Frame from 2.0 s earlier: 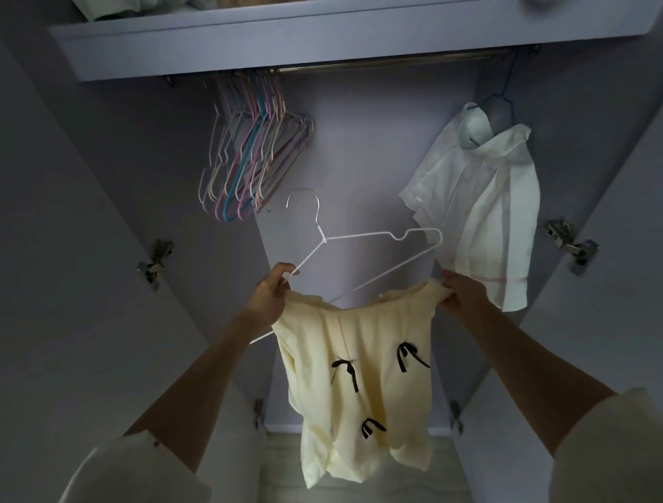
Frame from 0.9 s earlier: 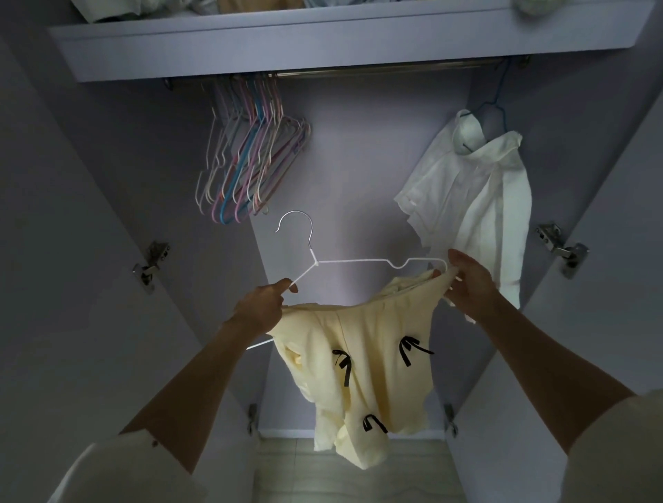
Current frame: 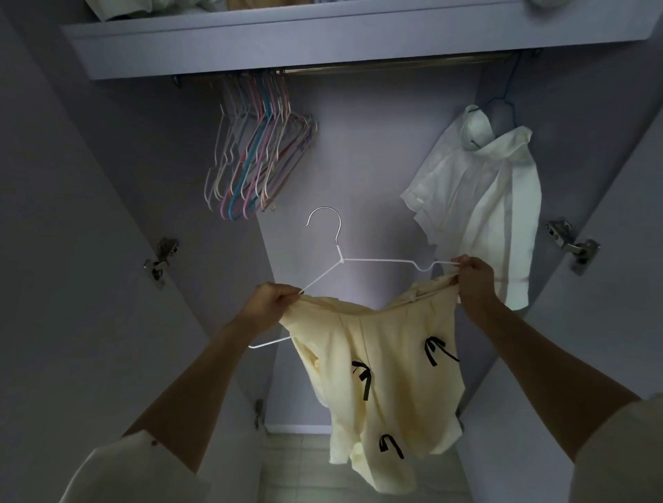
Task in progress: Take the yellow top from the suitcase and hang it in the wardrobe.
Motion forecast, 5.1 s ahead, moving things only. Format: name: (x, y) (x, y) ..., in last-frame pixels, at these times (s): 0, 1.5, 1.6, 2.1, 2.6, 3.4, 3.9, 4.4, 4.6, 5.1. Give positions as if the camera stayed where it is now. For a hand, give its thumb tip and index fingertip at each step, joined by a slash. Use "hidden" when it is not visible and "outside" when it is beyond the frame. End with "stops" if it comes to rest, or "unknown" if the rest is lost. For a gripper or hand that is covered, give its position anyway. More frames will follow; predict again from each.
yellow top with black bows: (381, 373) (362, 365) (366, 366) (349, 363) (330, 357) (350, 376) (338, 359) (421, 279) (435, 249) (438, 216)
white wire hanger: (345, 269) (314, 265) (319, 264) (318, 266) (331, 253) (338, 259) (369, 230) (420, 138) (442, 108) (478, 104)
left hand: (293, 293)/(301, 290) (296, 262)/(302, 265) (304, 261)/(309, 266) (302, 263)/(310, 267) (263, 245)/(273, 240) (270, 271)/(279, 283) (308, 242)/(300, 219) (346, 156)/(347, 114) (361, 125)/(370, 70) (378, 93)/(388, 32)
right hand: (465, 263)/(451, 262) (406, 253)/(400, 248) (405, 254)/(394, 255) (414, 277)/(398, 262) (408, 266)/(409, 277) (413, 282)/(416, 281) (439, 274)/(441, 291) (469, 179)/(460, 198) (483, 153)/(470, 176) (502, 142)/(508, 147)

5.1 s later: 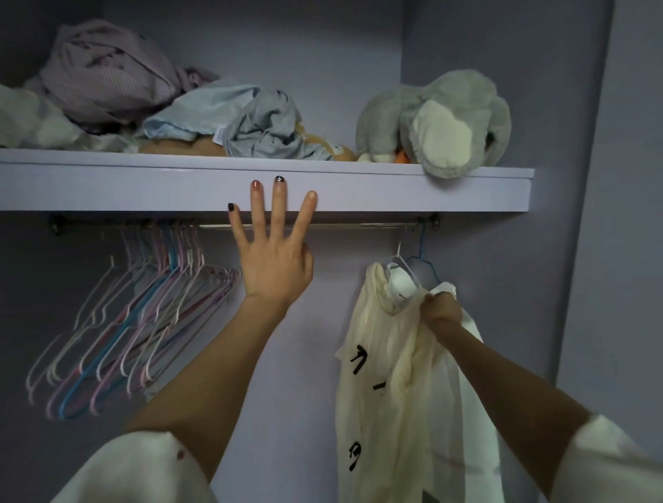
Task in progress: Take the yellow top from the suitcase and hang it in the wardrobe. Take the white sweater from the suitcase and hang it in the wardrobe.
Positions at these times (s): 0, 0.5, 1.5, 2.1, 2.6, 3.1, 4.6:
yellow top with black bows: (383, 384) (387, 409) (411, 476) stops
left hand: (298, 245)/(304, 190) (292, 268)/(301, 204) unknown
right hand: (432, 295)/(438, 300) (436, 314)/(442, 302) unknown

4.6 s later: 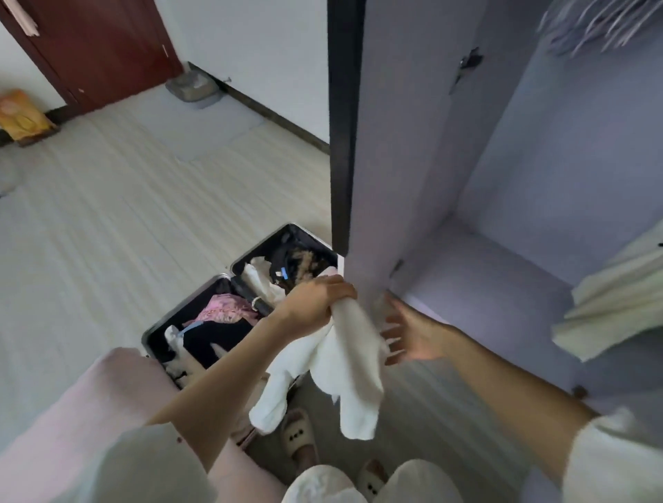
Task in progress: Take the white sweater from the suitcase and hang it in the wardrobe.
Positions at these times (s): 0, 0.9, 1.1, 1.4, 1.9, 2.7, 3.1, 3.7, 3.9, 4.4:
white long-sleeved sweater: (331, 358) (536, 281) (531, 283) (528, 316) (469, 281) (503, 275) (506, 295) (506, 260) (511, 237) (528, 192)
left hand: (325, 299)/(352, 297) (481, 228)/(445, 219) (507, 200)/(487, 240) (536, 207)/(550, 215) (588, 158)/(617, 166) (543, 135)/(540, 143) (525, 155)/(517, 159) (543, 93)/(534, 98) (579, 59)/(575, 66) (645, 57)/(645, 68)
right hand: (382, 296)/(376, 326) outside outside outside/(639, 266) (590, 251)/(576, 257) (630, 273)/(652, 256) outside outside outside outside

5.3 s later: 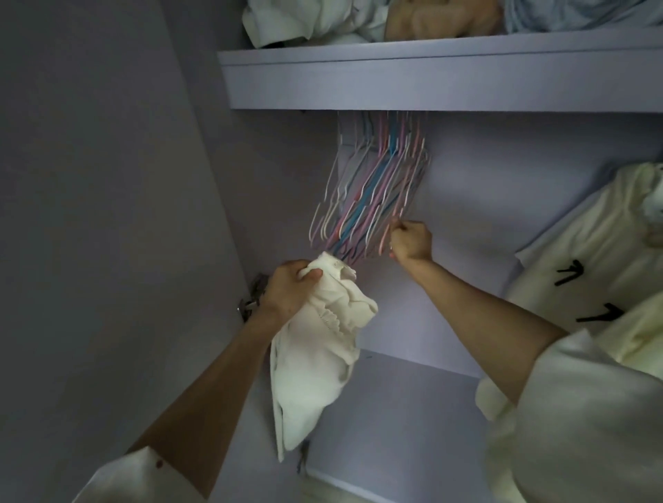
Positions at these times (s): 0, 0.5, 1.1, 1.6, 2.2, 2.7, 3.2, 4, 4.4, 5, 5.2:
white long-sleeved sweater: (316, 342) (354, 375) (398, 421) (431, 402) (392, 416) (425, 401) (416, 391) (376, 451) (381, 415) (391, 379) (401, 393)
white wire hanger: (414, 166) (467, 189) (509, 279) (473, 273) (475, 328) (530, 305) (502, 331) (447, 305) (458, 355) (488, 328) (494, 325)
left hand: (316, 270)/(319, 275) (346, 286)/(355, 289) (440, 327)/(441, 329) (440, 309)/(453, 324) (446, 320)/(460, 336) (420, 335)/(417, 309) (386, 295)/(400, 292) (372, 311)/(382, 306) (336, 291)/(345, 291) (330, 290)/(339, 290) (331, 293)/(339, 295)
right hand: (394, 217)/(385, 238) (441, 287)/(431, 289) (484, 405)/(479, 419) (471, 397)/(460, 400) (456, 339)/(450, 344) (521, 328)/(514, 336) (507, 359)/(497, 349) (456, 289)/(461, 303) (464, 341)/(456, 358) (500, 311)/(491, 318) (504, 306)/(497, 319)

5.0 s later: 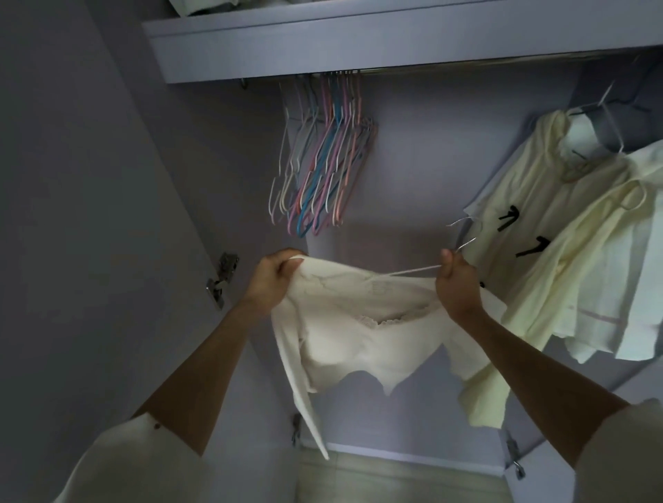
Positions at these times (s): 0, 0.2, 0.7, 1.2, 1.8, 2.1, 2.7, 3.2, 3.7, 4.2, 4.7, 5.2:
white long-sleeved sweater: (363, 327) (373, 337) (370, 348) (376, 343) (387, 349) (383, 345) (382, 338) (401, 376) (473, 302) (527, 260) (546, 245) (556, 252)
white wire hanger: (440, 268) (446, 264) (429, 280) (423, 266) (421, 261) (402, 260) (391, 250) (404, 277) (483, 188) (573, 116) (624, 113) (636, 97)
left hand: (296, 256)/(304, 256) (298, 259)/(306, 260) (305, 258)/(306, 258) (330, 278)/(326, 284) (338, 274)/(341, 278) (314, 278)/(321, 278) (305, 266)/(311, 271) (339, 282)/(336, 266) (419, 233)/(412, 208) (499, 116)/(521, 53) (481, 116)/(519, 27) (476, 131)/(514, 50)
right hand: (447, 249)/(443, 259) (451, 244)/(448, 260) (427, 261)/(426, 276) (424, 248)/(419, 268) (417, 243)/(421, 265) (457, 280)/(452, 268) (497, 293)/(487, 269) (495, 320)/(493, 319) (533, 253)/(527, 268) (597, 174)/(583, 189) (629, 174)/(619, 179) (615, 182)/(628, 166)

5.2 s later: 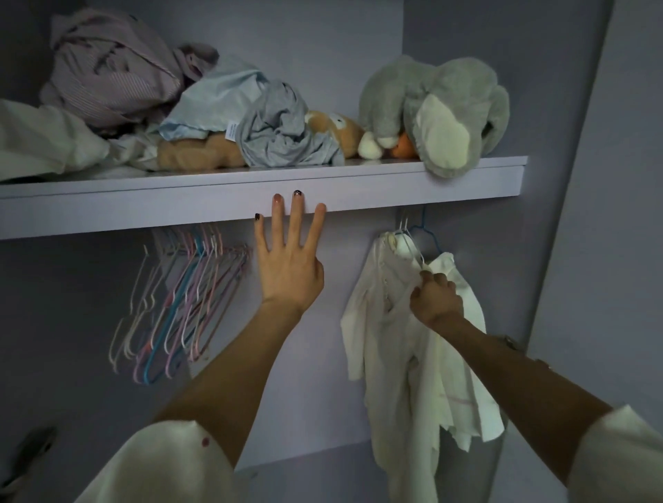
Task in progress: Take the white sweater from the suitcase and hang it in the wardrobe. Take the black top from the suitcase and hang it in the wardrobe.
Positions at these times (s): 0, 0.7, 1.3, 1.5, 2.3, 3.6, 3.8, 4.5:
white long-sleeved sweater: (396, 353) (416, 425) stops
white wire hanger: (401, 234) (418, 250) hidden hidden hidden hidden hidden hidden
left hand: (305, 262)/(312, 208) outside unknown
right hand: (417, 289)/(424, 275) outside unknown

